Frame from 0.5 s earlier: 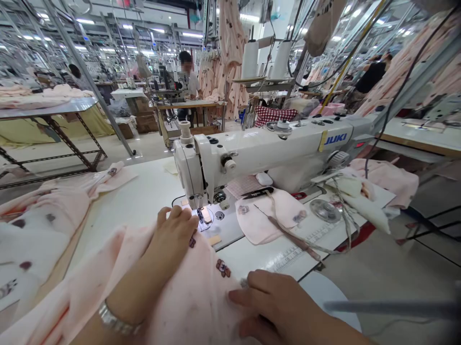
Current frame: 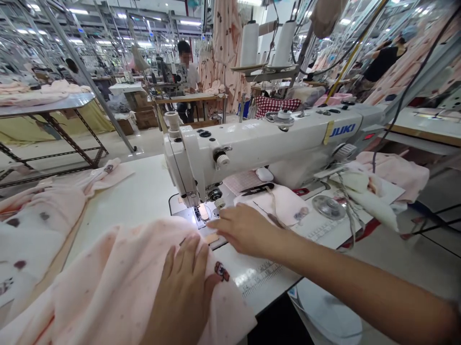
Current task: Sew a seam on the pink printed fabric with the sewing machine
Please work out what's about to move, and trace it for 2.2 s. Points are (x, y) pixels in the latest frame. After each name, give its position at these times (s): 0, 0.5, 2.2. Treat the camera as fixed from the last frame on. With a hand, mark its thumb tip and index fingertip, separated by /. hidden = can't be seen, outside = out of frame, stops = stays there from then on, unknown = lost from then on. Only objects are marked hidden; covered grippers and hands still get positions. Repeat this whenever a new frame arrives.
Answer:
pink printed fabric: (137, 283) (136, 266) (131, 234)
left hand: (208, 269)/(207, 248) (202, 257)/(202, 227) unknown
right hand: (219, 236)/(207, 230) (216, 210)/(218, 208) (211, 231)/(209, 227)

